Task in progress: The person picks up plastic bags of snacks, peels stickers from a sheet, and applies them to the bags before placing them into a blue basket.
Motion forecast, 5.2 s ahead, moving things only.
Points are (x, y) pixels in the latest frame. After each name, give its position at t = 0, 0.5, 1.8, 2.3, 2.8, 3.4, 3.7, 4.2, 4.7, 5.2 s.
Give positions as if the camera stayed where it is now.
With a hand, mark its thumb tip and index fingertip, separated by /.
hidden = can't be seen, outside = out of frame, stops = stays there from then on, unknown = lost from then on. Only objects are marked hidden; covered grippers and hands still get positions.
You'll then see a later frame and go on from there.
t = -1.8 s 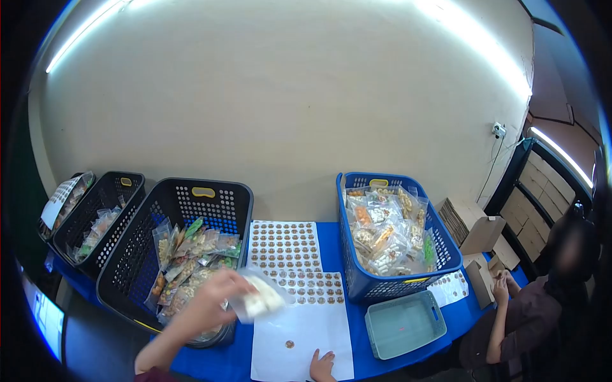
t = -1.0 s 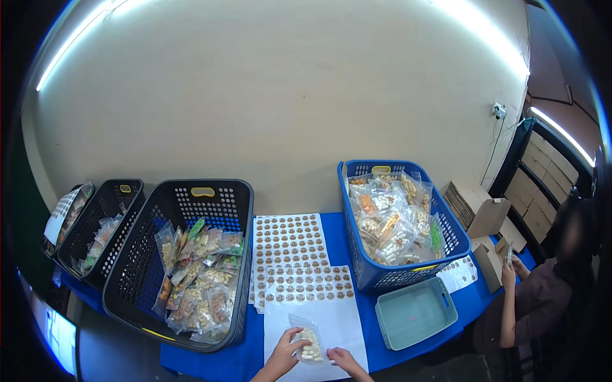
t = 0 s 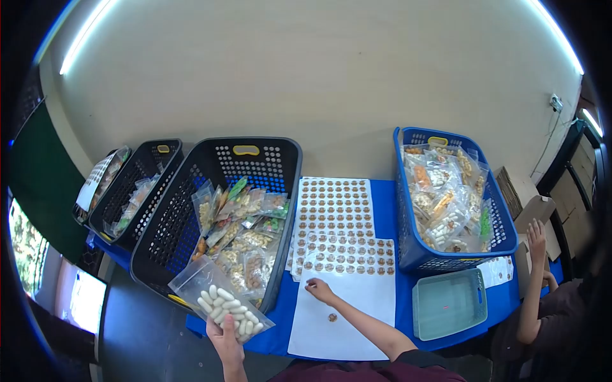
clear bag of white snacks: (222, 303) (222, 303) (274, 298) (344, 294) (337, 291) (335, 291) (341, 295) (339, 296) (341, 292) (351, 297)
round brown sticker: hidden hidden (415, 319) (353, 305) (337, 300) (336, 299) (343, 298) (342, 298) (343, 295) (351, 304)
left hand: (228, 314)/(227, 304) (226, 313)/(229, 304) (280, 313)/(278, 297) (336, 302)/(341, 295) (328, 299)/(335, 294) (332, 307)/(334, 296) (336, 310)/(339, 301) (334, 301)/(337, 300) (338, 300)/(342, 293) (349, 312)/(349, 300)
right hand: (303, 288)/(308, 282) (307, 282)/(314, 261) (417, 327)/(423, 326) (363, 306)/(363, 299) (347, 302)/(354, 291) (346, 298)/(358, 290) (341, 301)/(343, 290) (343, 299)/(342, 294) (346, 304)/(346, 290) (356, 295)/(354, 297)

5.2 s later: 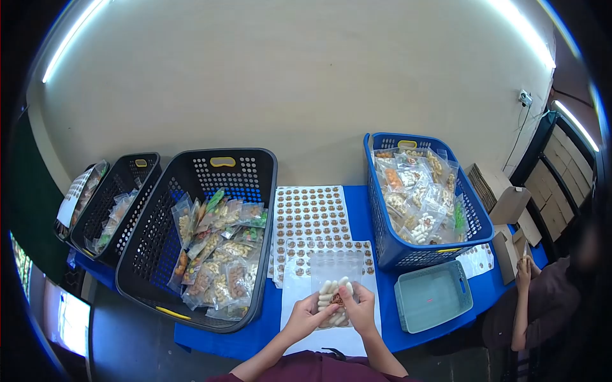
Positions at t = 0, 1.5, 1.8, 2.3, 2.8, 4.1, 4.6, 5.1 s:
clear bag of white snacks: (336, 292) (330, 300) (341, 310) (374, 309) (362, 294) (360, 284) (417, 302) (457, 300)
round brown sticker: (337, 299) (339, 312) (356, 321) hidden hidden hidden (456, 301) (485, 303)
left hand: (336, 307)/(334, 296) (334, 310)/(332, 307) (341, 293)/(346, 294) (408, 292)/(407, 292) (395, 262)/(394, 267) (392, 273)/(398, 275) (449, 267)/(465, 263) (487, 304)/(484, 304)
right hand: (340, 289)/(338, 293) (340, 318)/(340, 304) (357, 325)/(355, 312) (413, 301)/(414, 297) (445, 297)/(445, 293) (452, 315)/(451, 317) (459, 312)/(454, 316) (487, 319)/(482, 313)

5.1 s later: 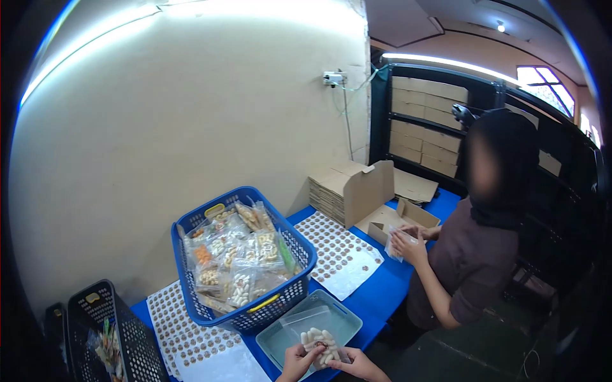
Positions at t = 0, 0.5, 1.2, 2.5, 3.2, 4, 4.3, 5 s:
clear bag of white snacks: (314, 340) (352, 335) (305, 332) (230, 264) stops
round brown sticker: (319, 346) (350, 343) (301, 341) hidden hidden hidden hidden hidden
left hand: (321, 348)/(322, 346) (342, 360)/(343, 352) (296, 355)/(293, 348) outside/(114, 375) unknown
right hand: (329, 363)/(327, 355) (348, 357)/(344, 352) (310, 360)/(306, 354) (211, 364)/(221, 375) outside outside outside outside

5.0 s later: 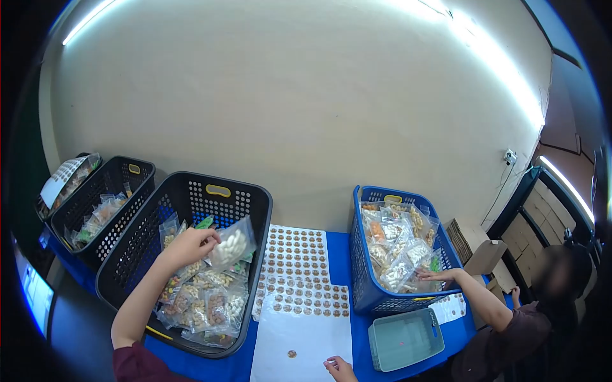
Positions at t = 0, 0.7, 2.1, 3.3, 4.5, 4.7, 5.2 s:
clear bag of white snacks: (232, 244) (334, 309) (135, 364) (188, 342) (297, 330) (325, 333) (335, 326)
round brown sticker: hidden hidden hidden (286, 328) (337, 340) (361, 321) (342, 334)
left hand: (214, 245)/(216, 243) (313, 348)/(316, 334) outside/(145, 373) (201, 364)/(198, 355) (301, 349)/(297, 337) (330, 350)/(327, 338) (327, 333)/(329, 328)
right hand: (326, 364)/(329, 361) (338, 318)/(330, 310) (276, 316)/(282, 304) (290, 330)/(290, 329) (343, 337)/(340, 337) (365, 319)/(365, 316) (350, 332)/(354, 314)

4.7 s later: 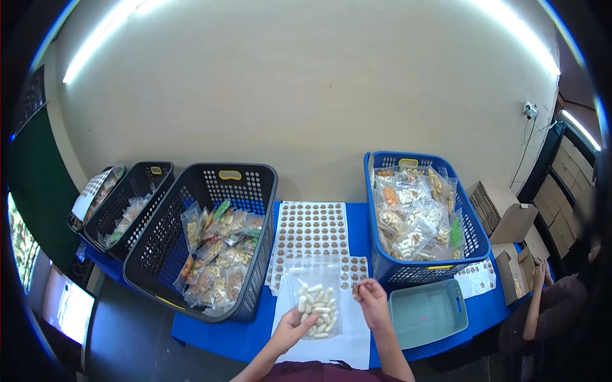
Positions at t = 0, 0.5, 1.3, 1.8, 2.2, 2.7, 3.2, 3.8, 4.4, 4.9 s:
clear bag of white snacks: (314, 301) (321, 293) (323, 281) (328, 289) (332, 296) (332, 299) (331, 290) (329, 286) (330, 289) (338, 291)
round brown sticker: (357, 290) (324, 301) (326, 288) (326, 293) (333, 302) (331, 305) (332, 295) (331, 288) (330, 293) (338, 293)
left hand: (316, 318)/(317, 306) (314, 300)/(320, 296) (322, 293)/(325, 287) (329, 301)/(329, 292) (335, 310)/(334, 298) (326, 304)/(327, 297) (329, 287)/(329, 289) (330, 286)/(328, 289) (328, 296)/(326, 295) (333, 299)/(332, 295)
right hand: (361, 288)/(361, 284) (333, 300)/(339, 280) (330, 289)/(339, 277) (327, 289)/(333, 283) (337, 295)/(338, 294) (334, 302)/(337, 296) (334, 300)/(335, 292) (337, 292)/(332, 288) (338, 299)/(334, 292) (343, 292)/(339, 289)

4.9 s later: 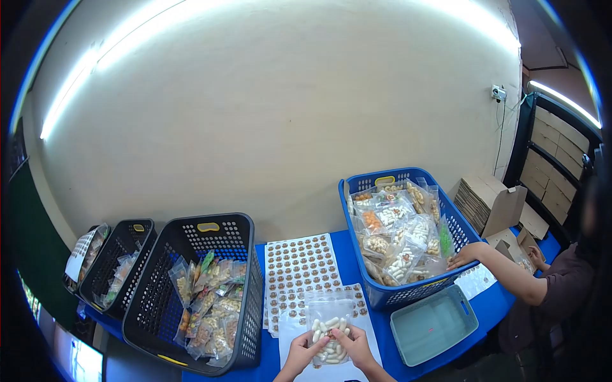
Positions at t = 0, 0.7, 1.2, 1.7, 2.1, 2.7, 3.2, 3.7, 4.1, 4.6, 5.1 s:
clear bag of white snacks: (330, 331) (334, 321) (326, 319) (326, 325) (321, 329) (333, 340) (325, 337) (322, 337) (330, 337) (322, 338) (321, 340)
round brown sticker: (330, 333) (333, 324) (325, 323) (324, 330) (321, 333) (331, 342) (327, 342) (319, 342) (329, 340) (320, 346) hidden
left hand: (326, 340)/(325, 335) (332, 332)/(332, 326) (321, 321)/(324, 324) (322, 331)/(323, 332) (318, 335)/(321, 335) (328, 348)/(324, 348) (322, 344)/(320, 339) (310, 336)/(309, 344) (326, 347)/(321, 335) (302, 327)/(306, 327) (317, 333)/(317, 332)
right hand: (334, 332)/(330, 329) (335, 321)/(332, 321) (328, 320)/(326, 319) (329, 331)/(327, 328) (323, 338)/(323, 332) (333, 342)/(332, 337) (329, 336)/(325, 333) (318, 351)/(319, 336) (328, 339)/(325, 336) (319, 349)/(321, 337) (326, 339)/(330, 332)

